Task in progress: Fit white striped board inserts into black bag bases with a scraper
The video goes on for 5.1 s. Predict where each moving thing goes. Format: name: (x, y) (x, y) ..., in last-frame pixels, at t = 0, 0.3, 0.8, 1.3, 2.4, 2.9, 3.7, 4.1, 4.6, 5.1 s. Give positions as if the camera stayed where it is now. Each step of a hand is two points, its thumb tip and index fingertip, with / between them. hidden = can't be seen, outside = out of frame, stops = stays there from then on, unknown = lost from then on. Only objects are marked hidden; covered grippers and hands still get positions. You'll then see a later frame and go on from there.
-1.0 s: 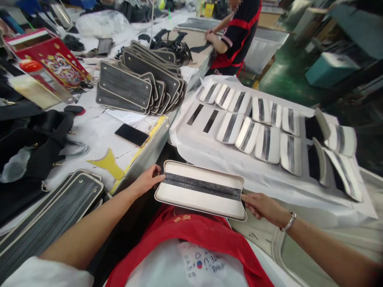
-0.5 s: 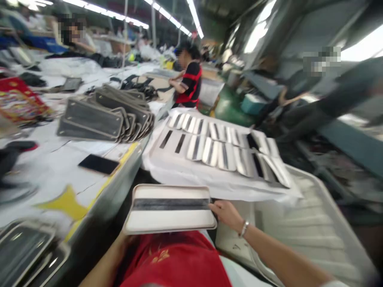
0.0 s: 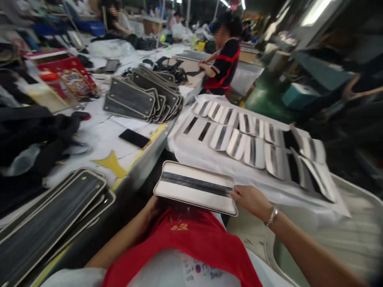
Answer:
right hand: (224, 190)/(231, 198) (162, 192)/(167, 188) (169, 194)/(166, 186) (219, 178)/(216, 172) (226, 175)/(222, 170) (226, 176)/(222, 177) (224, 182)/(222, 180) (216, 176)/(220, 175) (208, 174)/(211, 173) (193, 171)/(197, 169)

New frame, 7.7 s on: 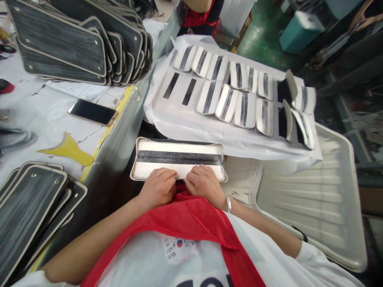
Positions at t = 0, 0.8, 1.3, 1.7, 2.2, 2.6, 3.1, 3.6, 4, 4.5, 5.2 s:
left hand: (174, 183)/(175, 183) (171, 178)/(171, 177) (179, 185)/(181, 183) (181, 186)/(185, 183) (184, 186)/(196, 182) (196, 186)/(196, 185) (203, 186)/(201, 184) (210, 183)/(206, 182) (203, 185)/(201, 182) (145, 187)/(147, 177) (149, 177)/(150, 179)
right hand: (184, 179)/(190, 182) (181, 176)/(185, 179) (189, 179)/(196, 178) (210, 182)/(212, 184) (211, 178)/(212, 182) (210, 176)/(212, 178) (221, 179)/(217, 181) (222, 176)/(216, 176) (210, 186)/(205, 182) (198, 186)/(193, 178) (180, 190)/(173, 178)

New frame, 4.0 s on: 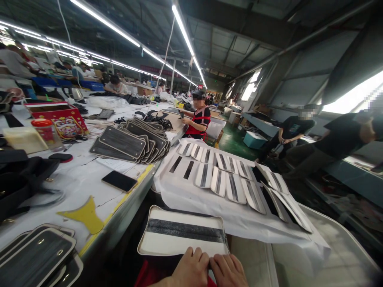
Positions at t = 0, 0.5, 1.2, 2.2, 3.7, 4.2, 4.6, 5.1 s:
white striped board insert on black bag base: (184, 232) (182, 235) (182, 231) (186, 232) (190, 233) (192, 235) (192, 235) (188, 235)
yellow plastic scraper: (87, 214) (87, 214) (87, 214) (87, 214) (87, 214) (87, 214) (87, 214) (214, 220)
left hand: (208, 272)/(205, 266) (152, 265)/(155, 252) (156, 252)/(156, 255) (153, 249)/(150, 228) (105, 240)/(108, 231) (109, 229)/(102, 214) (96, 245)/(109, 226) (207, 282)/(218, 265)
right hand: (216, 266)/(210, 264) (204, 270)/(198, 258) (186, 274)/(178, 256) (172, 267)/(161, 251) (162, 267)/(158, 256) (165, 279)/(157, 279) (160, 275)/(153, 285) (223, 214)/(211, 211)

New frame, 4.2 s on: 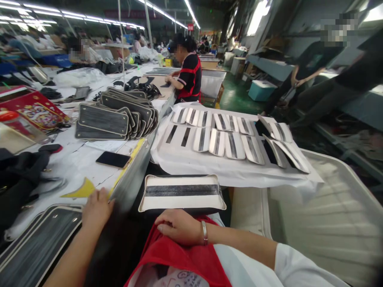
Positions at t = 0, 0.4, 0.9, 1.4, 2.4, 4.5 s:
yellow plastic scraper: (86, 190) (86, 190) (213, 177) (222, 185) (225, 179) hidden
left hand: (112, 199)/(102, 189) (100, 212)/(107, 198) (197, 225)/(206, 212) (219, 166)/(219, 175) (213, 173)/(210, 180) (216, 199)/(212, 181)
right hand: (160, 228)/(154, 229) (153, 227)/(150, 233) (209, 171)/(200, 170) (224, 178)/(225, 187) (213, 169)/(217, 176) unknown

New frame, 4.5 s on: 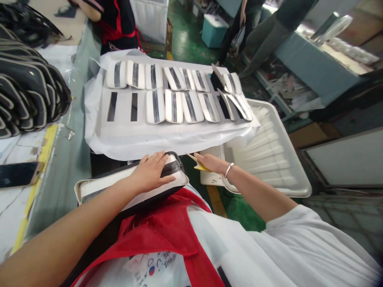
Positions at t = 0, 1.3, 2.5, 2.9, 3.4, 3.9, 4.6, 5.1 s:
white striped board insert on black bag base: (130, 182) (130, 186) (123, 191) (125, 189) (125, 188) (125, 186) (119, 187) (125, 184)
yellow plastic scraper: hidden (197, 181) (194, 185) (193, 183) (192, 180) (188, 179) (184, 194) (179, 192)
left hand: (175, 176)/(170, 156) (185, 188)/(186, 184) (182, 195)/(181, 185) (183, 193)/(182, 183) (183, 191)/(182, 181) (181, 189)/(177, 182) (176, 176)/(174, 176) (185, 166)/(186, 157)

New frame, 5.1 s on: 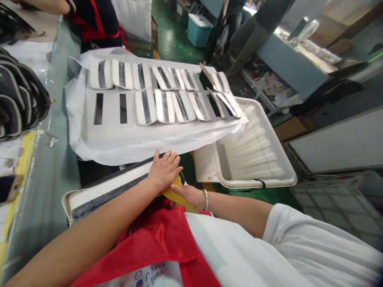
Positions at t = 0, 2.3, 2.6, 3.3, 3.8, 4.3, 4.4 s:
white striped board insert on black bag base: (120, 191) (133, 190) (122, 194) (107, 196) (111, 194) (93, 197) (94, 196)
yellow plastic scraper: (178, 193) (88, 200) (93, 200) (99, 179) (75, 181) (71, 179) (71, 179)
left hand: (181, 167)/(182, 157) (59, 197)/(94, 194) (50, 201)/(84, 190) (48, 200)/(72, 186) (20, 212)/(46, 196) (37, 202)/(62, 206) (38, 202)/(63, 207)
right hand: (169, 186)/(170, 202) (67, 201)/(92, 189) (78, 200)/(97, 187) (80, 178)/(100, 168) (44, 191)/(70, 180) (46, 202)/(67, 187) (47, 202)/(68, 187)

